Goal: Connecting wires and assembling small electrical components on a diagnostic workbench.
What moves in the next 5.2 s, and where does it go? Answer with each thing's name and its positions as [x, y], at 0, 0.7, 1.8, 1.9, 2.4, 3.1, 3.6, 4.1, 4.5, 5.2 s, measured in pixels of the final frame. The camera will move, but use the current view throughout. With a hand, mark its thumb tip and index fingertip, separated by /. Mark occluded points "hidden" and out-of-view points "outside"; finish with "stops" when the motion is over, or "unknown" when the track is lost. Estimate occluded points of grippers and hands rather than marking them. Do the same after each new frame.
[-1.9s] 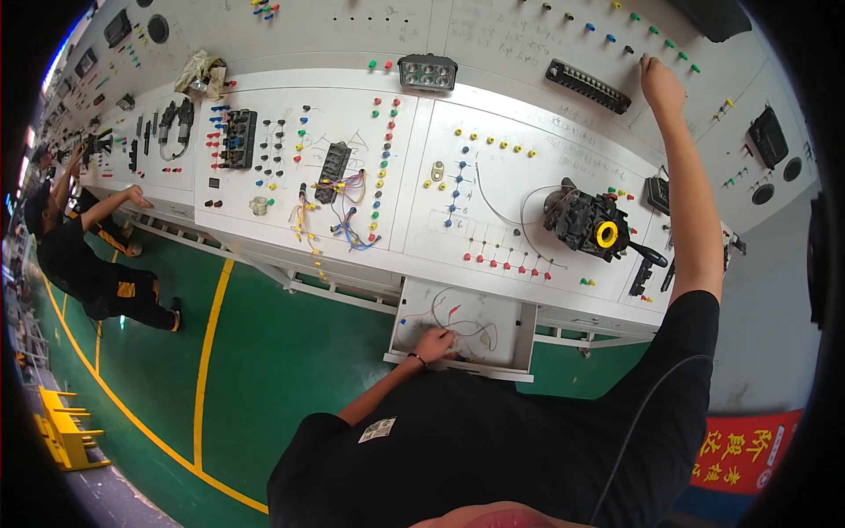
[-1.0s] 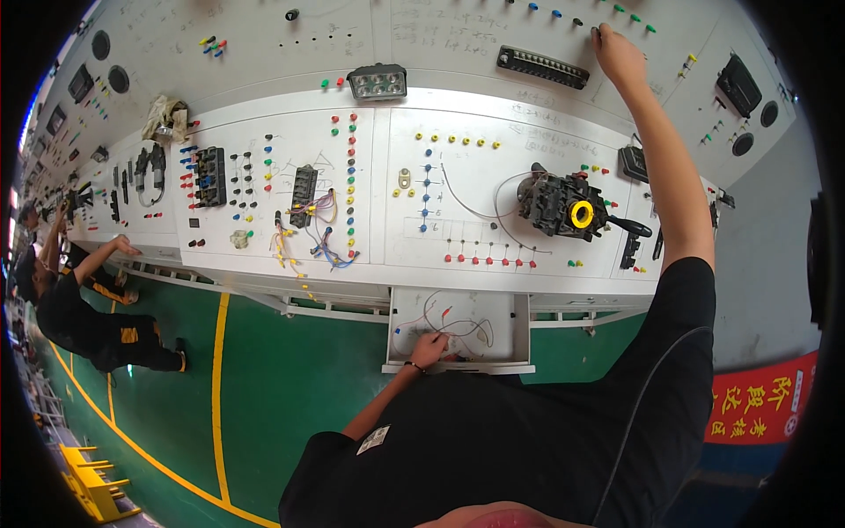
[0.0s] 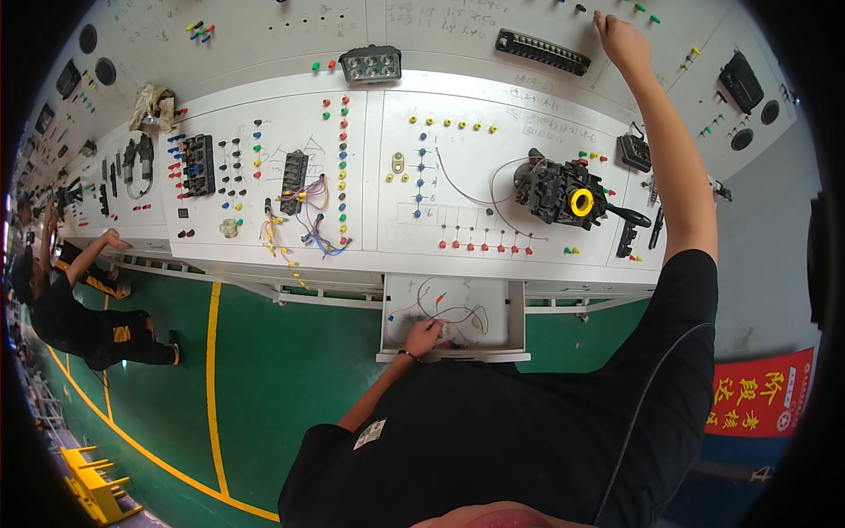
left hand: [441, 321]/[439, 334] [441, 322]/[438, 334] [440, 322]/[438, 335] [440, 322]/[438, 335] [440, 322]/[438, 335] [442, 322]/[441, 333] [442, 322]/[441, 333] [441, 321]/[438, 335] [439, 324]/[438, 336] [407, 307]/[428, 308]
right hand: [595, 18]/[612, 24] [596, 17]/[610, 21] [593, 16]/[610, 23] [594, 15]/[610, 22] [595, 15]/[609, 20] [594, 16]/[610, 18] [598, 19]/[610, 20] [602, 20]/[611, 23] [603, 24]/[608, 24] [466, 262]/[469, 255]

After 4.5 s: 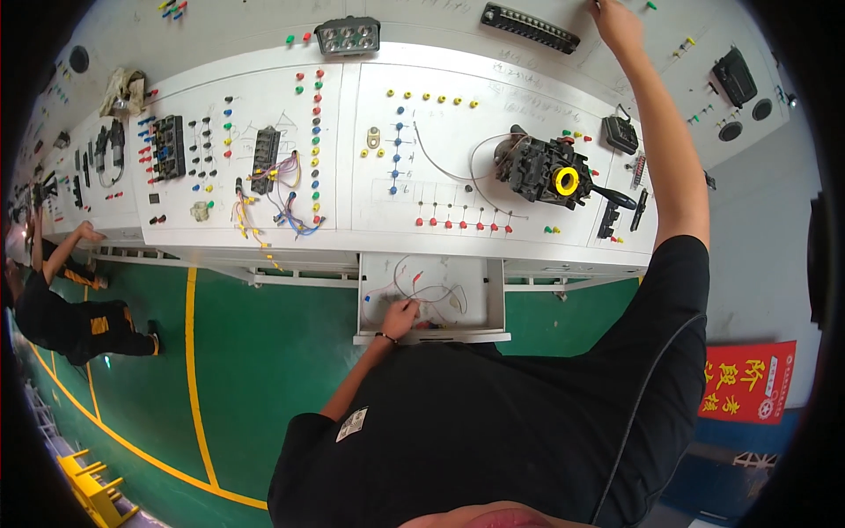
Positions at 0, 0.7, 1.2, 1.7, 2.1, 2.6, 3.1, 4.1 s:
black terminal cap: hidden hidden hidden hidden [421, 280] [554, 191] [613, 53] [631, 23]
left hand: [417, 301]/[416, 314] [383, 285]/[405, 286] [391, 286]/[408, 286] [393, 286]/[411, 287] [392, 285]/[412, 289] [392, 285]/[410, 290] [390, 287]/[408, 293] [394, 281]/[412, 284]
right hand: [599, 6]/[605, 6] [446, 238]/[449, 231] [404, 313]/[406, 303] [400, 309]/[403, 296] [431, 280]/[429, 273] [551, 202]/[550, 180] [610, 51]/[609, 49] [616, 15]/[624, 19]

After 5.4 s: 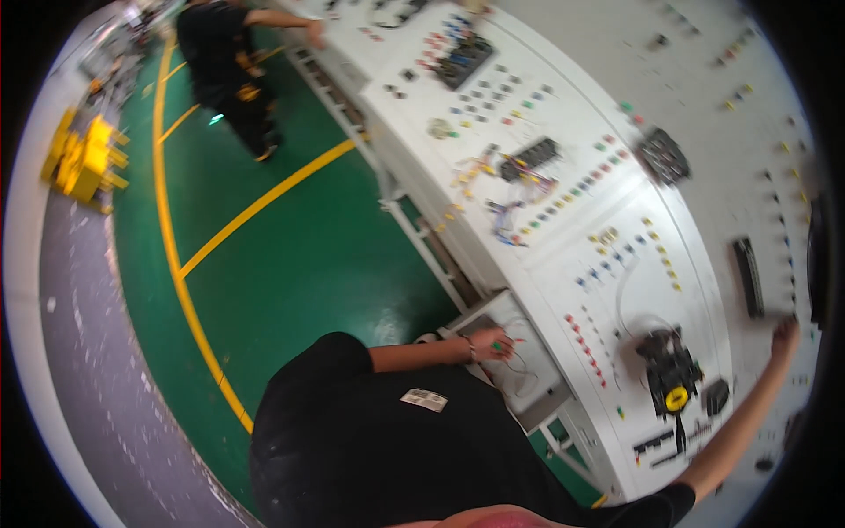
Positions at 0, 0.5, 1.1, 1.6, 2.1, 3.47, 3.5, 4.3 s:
black terminal cap: [794, 319] [789, 313] [782, 300] [786, 308] stops
green terminal cap: [496, 346] [496, 343] [492, 344] [489, 341] [488, 340] [481, 338] stops
left hand: [505, 330]/[513, 345] [504, 329]/[510, 340] [499, 330]/[505, 342] [498, 328]/[505, 339] [496, 328]/[504, 339] [489, 325]/[496, 336] stops
right hand: [795, 316]/[792, 317] [787, 307]/[789, 303] [784, 300]/[783, 301] [790, 307]/[781, 313] [788, 306]/[776, 318] [788, 301]/[782, 316] stops

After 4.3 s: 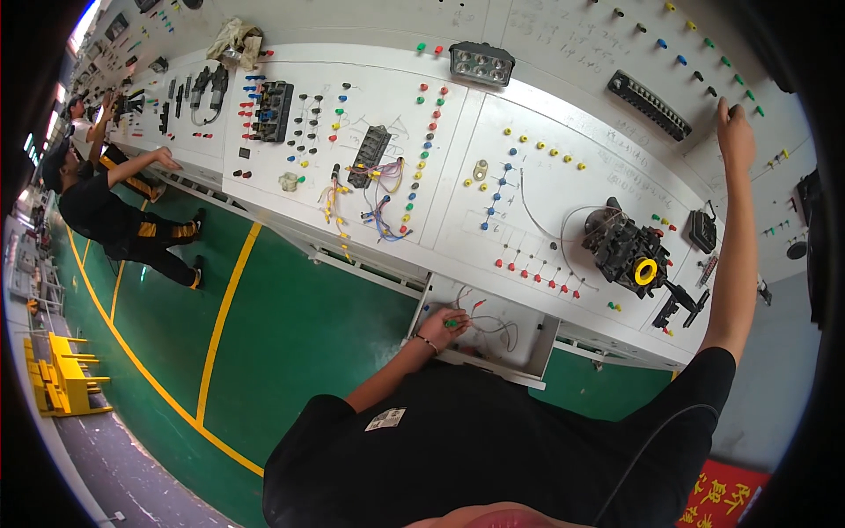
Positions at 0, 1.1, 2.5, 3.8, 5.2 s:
black terminal cap: [729, 110] [728, 107] [731, 108] [741, 116] [597, 13]

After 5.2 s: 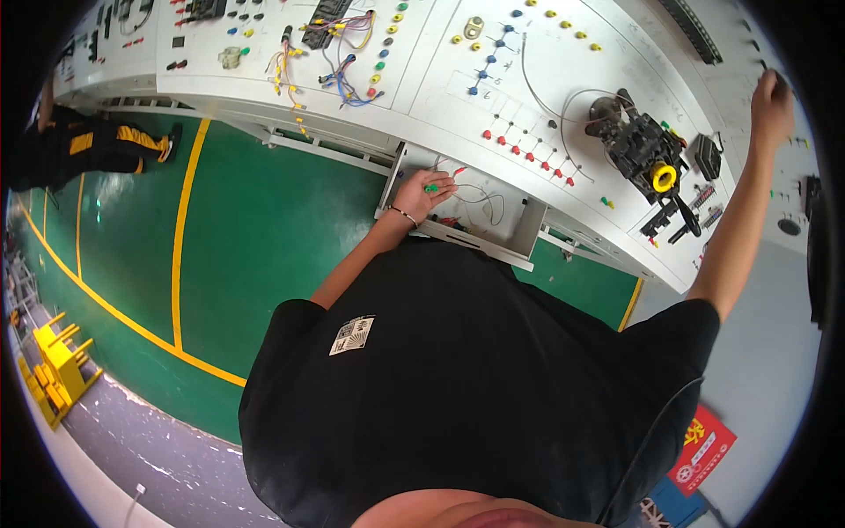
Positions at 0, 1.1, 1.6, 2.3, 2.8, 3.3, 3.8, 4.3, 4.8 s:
green terminal cap: [430, 189] hidden [749, 258] [756, 231] [766, 221] [775, 212] [784, 204] hidden hidden
left hand: [430, 171]/[446, 176] [429, 184]/[436, 186] [435, 185]/[439, 189] [427, 172]/[416, 168] [424, 173]/[411, 177] [430, 171]/[415, 176] [430, 170]/[417, 175] [430, 168]/[417, 173] [437, 168]/[424, 172]

